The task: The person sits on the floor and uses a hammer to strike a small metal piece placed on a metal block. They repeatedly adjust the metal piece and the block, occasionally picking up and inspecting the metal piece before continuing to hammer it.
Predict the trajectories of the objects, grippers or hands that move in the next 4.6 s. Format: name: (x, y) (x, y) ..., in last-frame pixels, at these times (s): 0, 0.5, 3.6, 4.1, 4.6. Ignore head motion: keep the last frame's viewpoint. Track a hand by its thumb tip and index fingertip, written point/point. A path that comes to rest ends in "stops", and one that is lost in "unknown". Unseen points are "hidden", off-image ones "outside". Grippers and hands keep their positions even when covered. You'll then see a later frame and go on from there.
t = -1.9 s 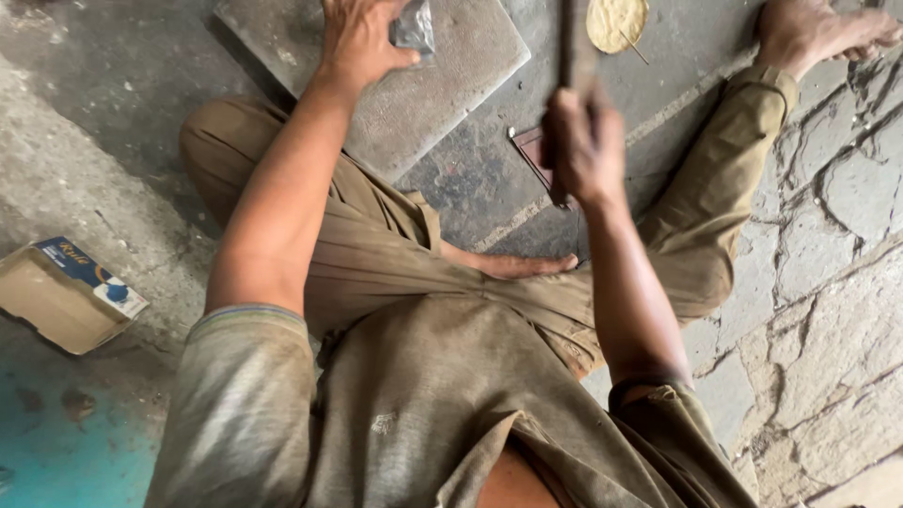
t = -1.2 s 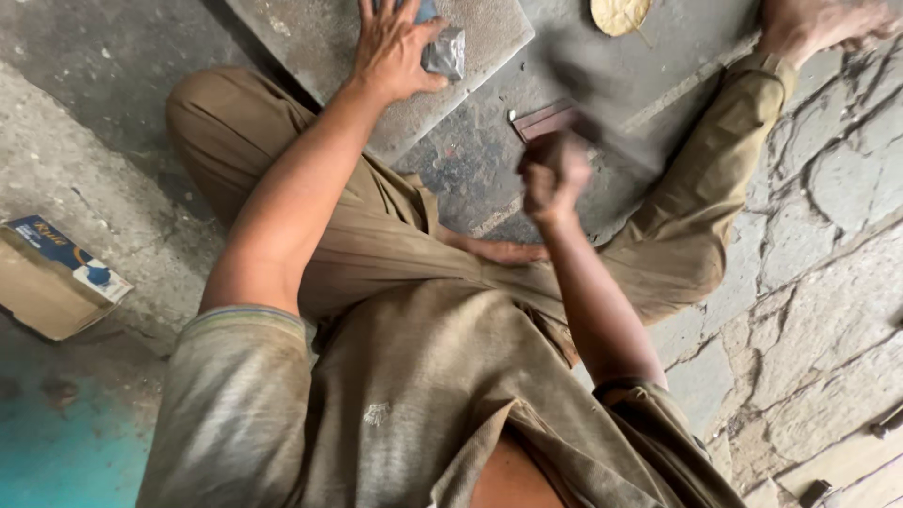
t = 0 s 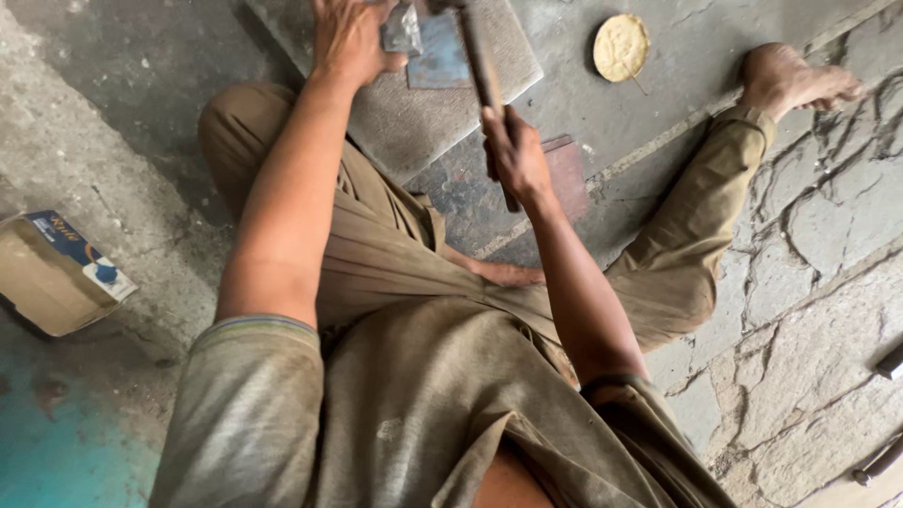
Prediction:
ball-peen hammer with wooden handle: (484, 82) (513, 227) (520, 212) (602, 38) (454, 16)
small steel block: (402, 31) (383, 154) stops
bluish trapezoid metal plate: (439, 56) (447, 87) hidden (402, 28) (400, 29)
left hand: (404, 66)/(389, 8) (422, 100)/outside unknown
right hand: (489, 119)/(490, 121) (521, 236)/(503, 262) (507, 246)/(507, 256) (536, 92)/(520, 91) (448, 47)/(457, 62)

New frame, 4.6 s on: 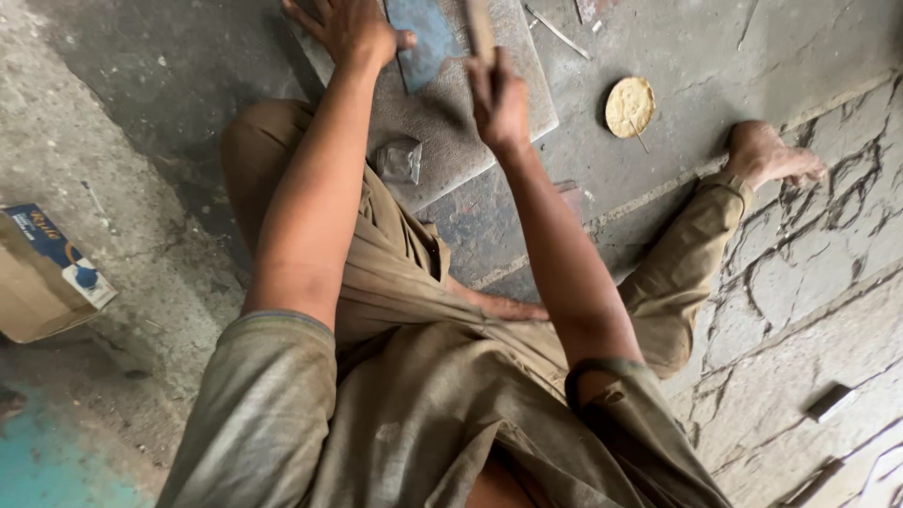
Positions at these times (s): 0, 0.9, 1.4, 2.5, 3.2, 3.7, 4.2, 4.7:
ball-peen hammer with wooden handle: (478, 28) (539, 260) (539, 279) (530, 259) (527, 236) (630, 106) (546, 47) (549, 66)
small steel block: (399, 161) (399, 161) (399, 161) (399, 161) (409, 140) (463, 1) (466, 3) (452, 16)
bluish trapezoid metal plate: (422, 40) (632, 174) (647, 169) stops
rusty grey trapezoid metal plate: hidden hidden (710, 52) (499, 121) (498, 66) stops
left hand: (413, 34)/outside (557, 114)/(550, 87) (617, 57)/(619, 8) (426, 107)/(410, 103) (407, 179)/(393, 128) (465, 38)/outside (472, 36)/outside (456, 51)/outside
right hand: (473, 55)/(477, 71) (545, 267)/(522, 287) (545, 290)/(526, 309) (533, 268)/(516, 284) (529, 247)/(512, 259) (616, 158)/(599, 145) (547, 78)/(537, 101) (559, 77)/(547, 89)

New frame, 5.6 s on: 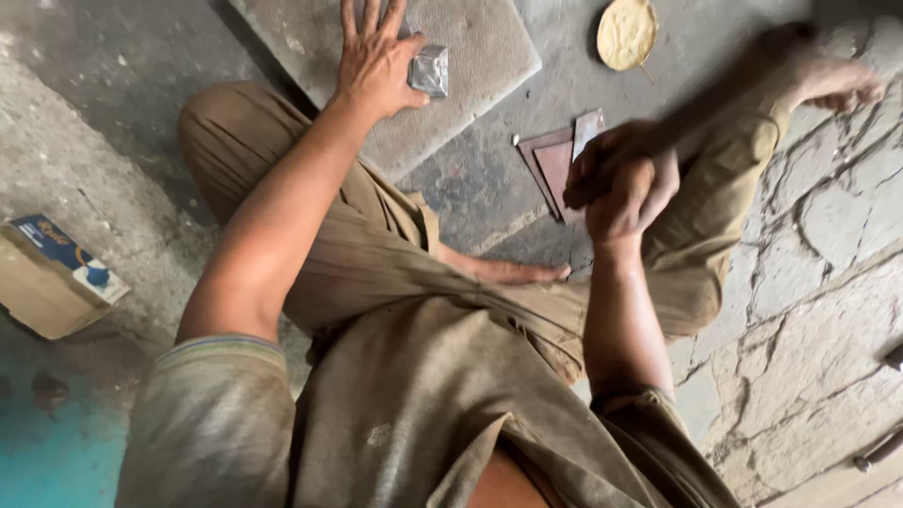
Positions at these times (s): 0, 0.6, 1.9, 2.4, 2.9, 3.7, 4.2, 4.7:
ball-peen hammer with wooden handle: (691, 113) (596, 114) (757, 181) (697, 126) (709, 59) (502, 49) (552, 39) (526, 246)
small steel block: (429, 71) (433, 65) (455, 87) (426, 86) (412, 39) (420, 12) outside outside
left hand: (418, 102)/(417, 39) (414, 103)/(413, 36) (455, 114)/(436, 77) (434, 110)/(405, 79) (427, 67)/(393, 30) (426, 30)/outside outside outside
right hand: (622, 157)/(592, 152) (575, 166)/(563, 179) (639, 202)/(627, 183) (591, 189)/(584, 178) (623, 137)/(597, 129) (505, 87)/(510, 95) (539, 90)/(539, 102) (532, 262)/(520, 284)

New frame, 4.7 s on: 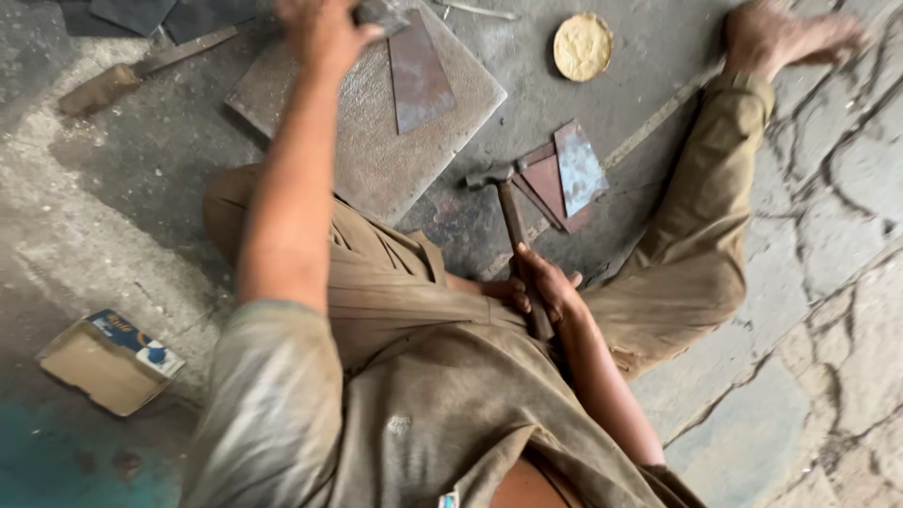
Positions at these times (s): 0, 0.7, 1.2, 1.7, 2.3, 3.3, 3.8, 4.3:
ball-peen hammer with wooden handle: (514, 233) (519, 232) (512, 232) (511, 224) (501, 219) (478, 70) (411, 52) (519, 61)
small steel block: (381, 14) (341, 61) (279, 151) (279, 151) hidden hidden hidden (371, 57)
rusty grey trapezoid metal plate: (419, 73) (419, 73) (424, 93) (401, 53) (359, 88) stops
left hand: (380, 38)/(352, 6) (333, 88)/(332, 31) (428, 115)/(407, 4) (381, 87)/(378, 80) (291, 163)/(245, 107) unknown
right hand: (522, 247)/(517, 271) (526, 244)/(516, 267) (521, 242)/(509, 261) (515, 238)/(506, 258) (506, 227)/(494, 244) (498, 126)/(481, 120) (433, 88)/(447, 98) (524, 100)/(513, 123)

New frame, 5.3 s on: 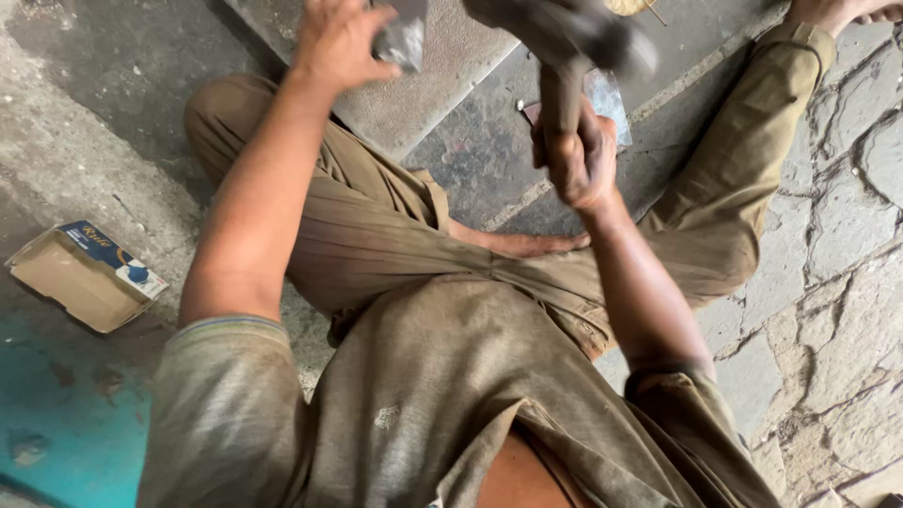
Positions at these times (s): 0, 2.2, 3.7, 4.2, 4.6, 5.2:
ball-peen hammer with wooden handle: (562, 78) (533, 184) (525, 200) stops
small steel block: (401, 42) hidden outside stops
bluish trapezoid metal plate: (608, 107) (608, 107) (590, 134) (602, 125) stops
rusty grey trapezoid metal plate: (406, 8) (406, 8) outside outside outside outside
left hand: (394, 84)/(385, 23) (354, 27)/outside outside outside outside outside
right hand: (559, 127)/(543, 132) (556, 213)/(576, 205) (567, 167)/(623, 132) outside unknown

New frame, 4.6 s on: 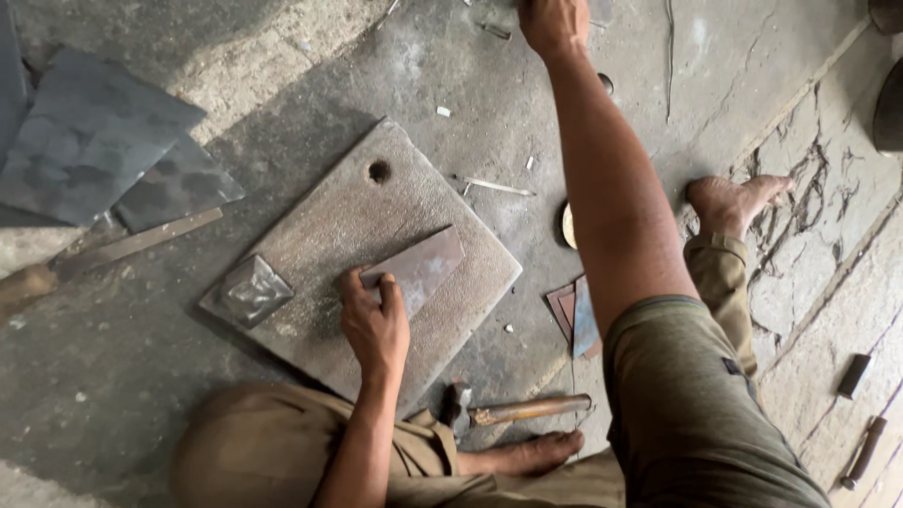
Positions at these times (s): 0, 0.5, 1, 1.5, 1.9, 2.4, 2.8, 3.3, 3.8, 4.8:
rusty grey trapezoid metal plate: (416, 270) (415, 285) (435, 479) (451, 502) outside outside outside outside outside outside
brown metal plate with four holes: hidden (581, 325) (507, 473) (502, 492) (506, 506) (502, 507) (504, 507) outside outside outside
left hand: (386, 277)/(371, 271) (396, 278)/(382, 266) (419, 452)/(435, 434) (451, 477)/(462, 464) (462, 503)/(478, 469) (461, 496)/(472, 473) (463, 496)/(473, 473) (477, 507)/(478, 480) outside/(479, 485) outside/(498, 480)

